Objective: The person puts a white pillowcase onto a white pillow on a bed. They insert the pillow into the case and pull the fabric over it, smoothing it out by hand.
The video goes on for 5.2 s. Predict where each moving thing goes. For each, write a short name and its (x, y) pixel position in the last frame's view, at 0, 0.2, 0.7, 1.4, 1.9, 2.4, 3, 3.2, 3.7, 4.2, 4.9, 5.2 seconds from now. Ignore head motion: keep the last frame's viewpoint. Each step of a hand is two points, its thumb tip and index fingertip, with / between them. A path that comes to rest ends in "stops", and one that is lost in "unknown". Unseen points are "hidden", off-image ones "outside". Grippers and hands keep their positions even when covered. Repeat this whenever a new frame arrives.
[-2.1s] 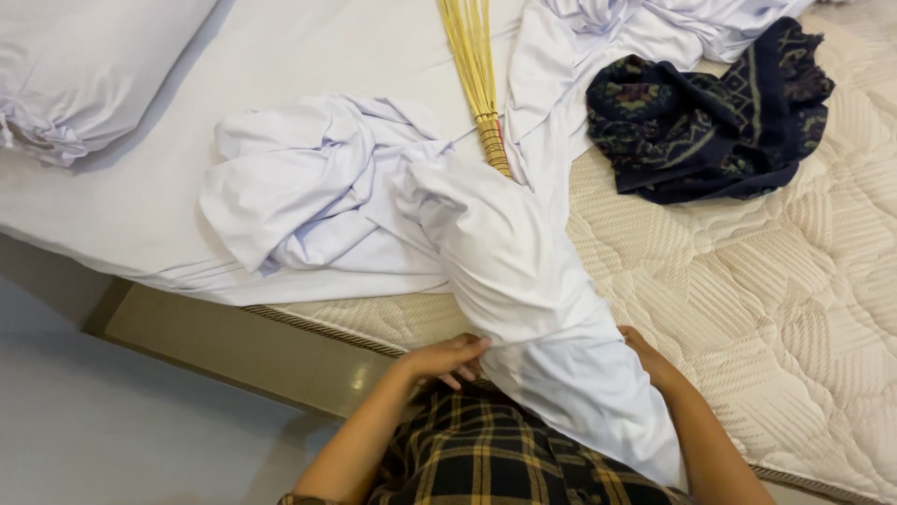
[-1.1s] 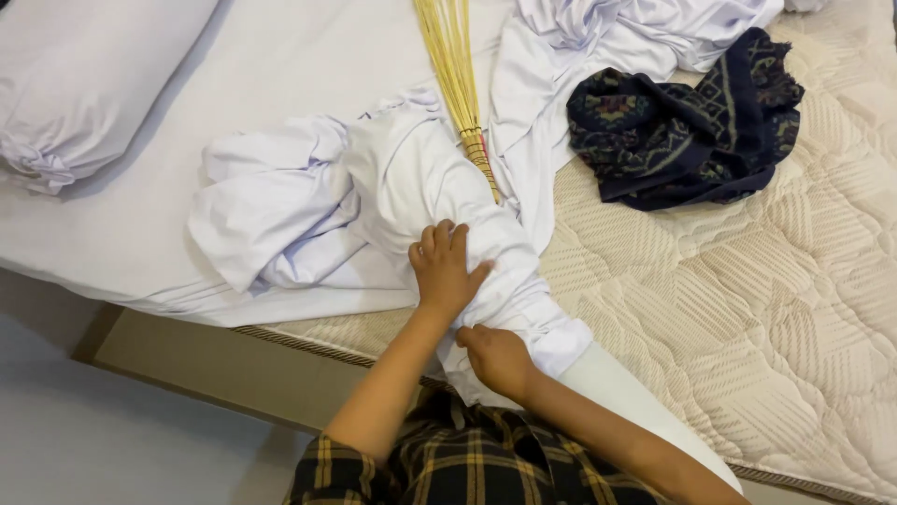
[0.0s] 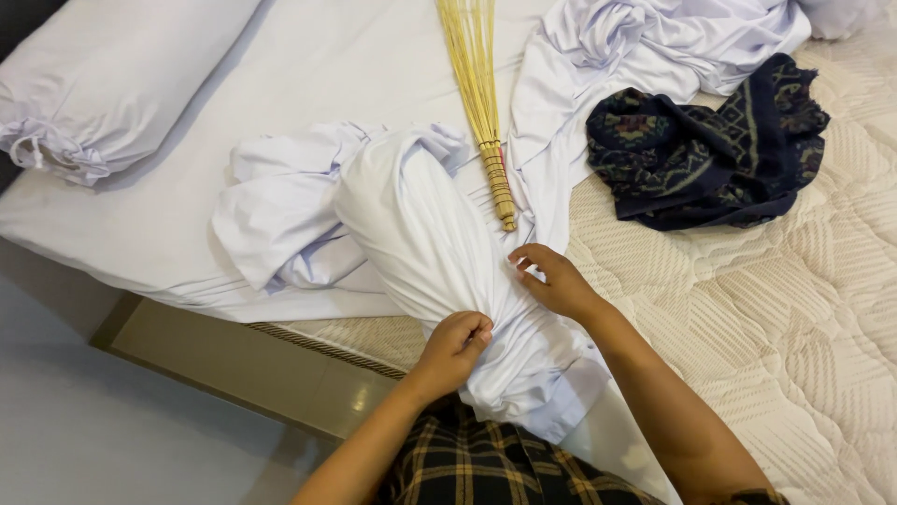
white pillowcase: (462, 288) (455, 288) (472, 280) (450, 334) (445, 297) (452, 281) (485, 281) (505, 263) (510, 252) (509, 259) (484, 267) (485, 254)
off-white bolster pillow: (596, 421) (597, 428) (575, 410) (640, 417) (634, 391) (642, 401) (651, 382) (663, 356) (682, 384) (682, 375) (667, 360) (666, 365)
left hand: (489, 333)/(485, 342) (505, 342)/(498, 350) (490, 310)/(487, 292) (394, 214)/(392, 212) (358, 249)/(335, 242) (377, 252)/(376, 265) (456, 283)/(452, 283) (447, 282)/(429, 258) (420, 206)/(416, 205) (439, 260)/(434, 259) (423, 253)/(395, 232) (417, 234)/(414, 237)
right hand: (522, 275)/(514, 263) (492, 270)/(483, 261) (537, 302)/(528, 305) (484, 364)/(489, 366) (527, 285)/(523, 273) (488, 354)/(488, 301) (526, 285)/(530, 248) (577, 245)/(586, 223) (520, 323)/(540, 272) (537, 295)/(543, 267) (535, 279)/(539, 243) (491, 325)/(499, 266)

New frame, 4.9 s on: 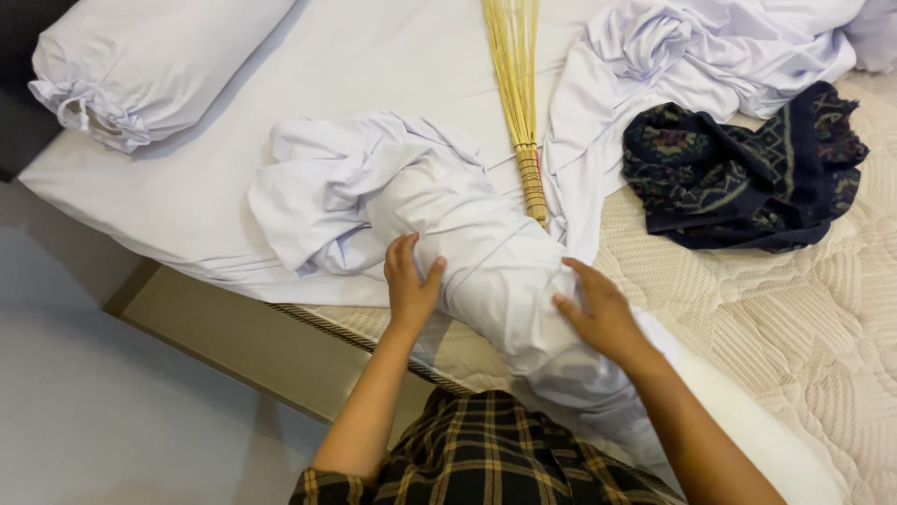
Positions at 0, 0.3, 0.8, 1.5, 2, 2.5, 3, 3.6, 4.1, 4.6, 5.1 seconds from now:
white pillowcase: (505, 281) (507, 268) (510, 259) (486, 289) (468, 266) (476, 281) (481, 273) (481, 281) (494, 265) (496, 262) (475, 282)
off-white bolster pillow: (687, 393) (685, 397) (692, 396) (638, 418) (633, 409) (636, 403) (649, 390) (636, 406) (645, 422) (642, 419) (633, 426)
left hand: (444, 261)/(418, 237) (440, 242)/(436, 244) (510, 297)/(506, 302) (429, 244)/(400, 219) (439, 256)/(437, 257) (472, 298)/(470, 292) (433, 249)/(428, 248) (472, 295)/(446, 288) (447, 252)/(409, 224) (537, 323)/(539, 316) (441, 228)/(429, 228)
right hand: (556, 298)/(563, 262) (507, 340)/(519, 281) (520, 314)/(540, 271) (547, 273)/(548, 264) (467, 333)/(473, 285) (494, 284)/(500, 262) (520, 269)/(528, 248) (510, 276)/(523, 267) (497, 327)/(506, 327) (500, 329)/(508, 330) (466, 364)/(461, 355)

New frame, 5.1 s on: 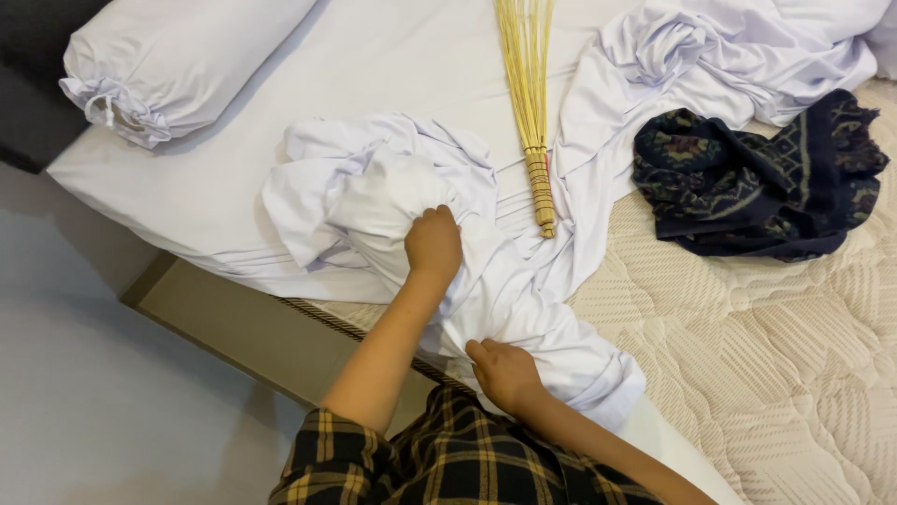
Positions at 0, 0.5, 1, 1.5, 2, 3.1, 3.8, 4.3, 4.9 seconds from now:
white pillowcase: (488, 281) (481, 284) (470, 288) (485, 282) (512, 270) (582, 289) outside (893, 398) (814, 349)
off-white bolster pillow: (645, 428) (643, 417) (624, 425) (621, 422) (656, 437) outside outside (730, 499) (632, 448)
left hand: (455, 226)/(444, 226) (527, 325)/(526, 324) (471, 324)/(449, 299) (480, 300)/(462, 291) (496, 271)/(495, 268) (578, 412)/(558, 358) outside/(859, 500) outside (667, 408)/(666, 400)
right hand: (477, 362)/(472, 353) (482, 369)/(485, 361) (493, 270)/(481, 240) (507, 278)/(510, 284) (531, 392)/(556, 326) (685, 390)/(664, 396) outside outside (695, 476)/(694, 454)

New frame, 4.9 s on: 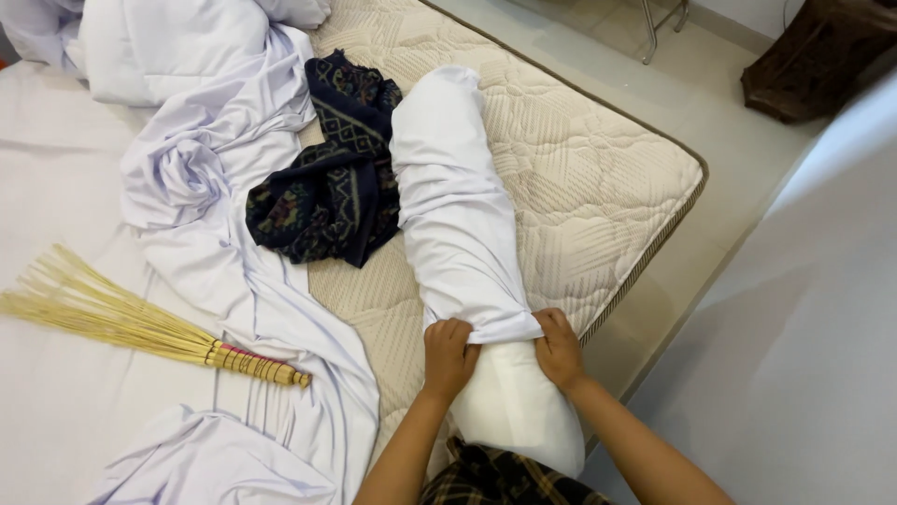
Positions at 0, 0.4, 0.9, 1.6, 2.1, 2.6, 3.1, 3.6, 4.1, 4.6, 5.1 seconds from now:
white pillowcase: (460, 213) (454, 256) (452, 246) (448, 236) (464, 269) (505, 301) (485, 263) (511, 265) (493, 254) (510, 315) (460, 310)
off-white bolster pillow: (507, 376) (499, 431) (487, 396) (469, 405) (471, 439) (475, 416) (455, 423) (482, 418) (454, 402) (407, 469) (356, 482)
left hand: (479, 339)/(473, 336) (462, 414)/(453, 394) (449, 354)/(429, 331) (469, 362)/(454, 332) (453, 400)/(465, 381) (456, 435)/(451, 439) (423, 400)/(428, 385) (483, 423)/(472, 397) (415, 389)/(404, 356) (417, 431)/(440, 359) (446, 379)/(443, 371)
right hand: (539, 328)/(523, 321) (533, 382)/(527, 365) (515, 338)/(515, 326) (494, 347)/(489, 349) (480, 418)/(488, 409) (498, 459)/(496, 464) (469, 392)/(466, 375) (531, 343)/(536, 329) (511, 340)/(509, 324) (451, 497)/(459, 467) (495, 300)/(509, 266)

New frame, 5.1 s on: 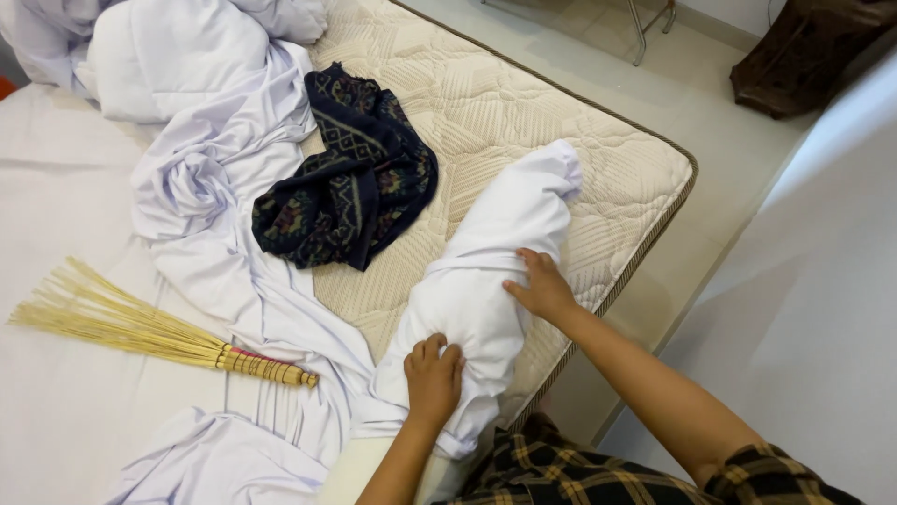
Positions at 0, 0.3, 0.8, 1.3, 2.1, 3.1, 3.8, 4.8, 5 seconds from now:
white pillowcase: (474, 295) (477, 293) (490, 291) (473, 277) (459, 282) (486, 287) (473, 286) (495, 295) (488, 292)
off-white bolster pillow: (376, 460) (387, 458) (387, 456) (390, 441) (357, 427) (329, 411) (317, 416) (348, 425) (347, 422)
left hand: (462, 360)/(458, 352) (470, 360)/(463, 351) (468, 359)/(464, 351) (401, 328)/(396, 329) (434, 357)/(402, 318) (458, 358)/(429, 318) (425, 331)/(418, 327) (496, 370)/(466, 325) (478, 354)/(446, 322)
right hand: (507, 285)/(521, 252) (515, 266)/(517, 268) (491, 317)/(493, 323) (540, 271)/(548, 255) (479, 326)/(487, 328) (537, 276)/(543, 256) (514, 301)/(534, 276) (531, 277)/(535, 274) (490, 307)/(491, 298)

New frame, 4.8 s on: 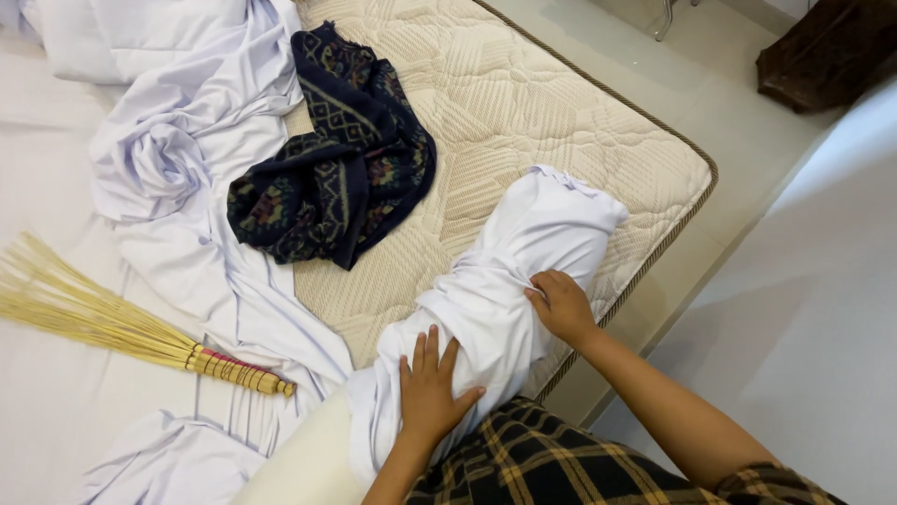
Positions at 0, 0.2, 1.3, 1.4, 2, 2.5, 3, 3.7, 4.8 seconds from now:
white pillowcase: (488, 309) (481, 303) (469, 303) (470, 304) (492, 328) (489, 322) (477, 302) (475, 298) (498, 326)
off-white bolster pillow: (320, 449) (320, 444) (296, 451) (295, 452) (277, 457) (277, 441) (279, 430) (279, 419) (350, 445)
left hand: (484, 390)/(454, 339) (465, 368)/(433, 332) (434, 325)/(410, 300) (435, 326)/(411, 300) (440, 341)/(425, 341) (479, 407)/(463, 334) (451, 343)/(421, 295) (442, 324)/(417, 281) (380, 348)/(365, 366)
right hand: (529, 292)/(533, 288) (482, 325)/(483, 312) (544, 284)/(541, 284) (541, 294)/(539, 293) (531, 290)/(526, 295) (532, 328)/(553, 287) (540, 278)/(539, 282) (537, 323)/(544, 320) (589, 329)/(579, 313)

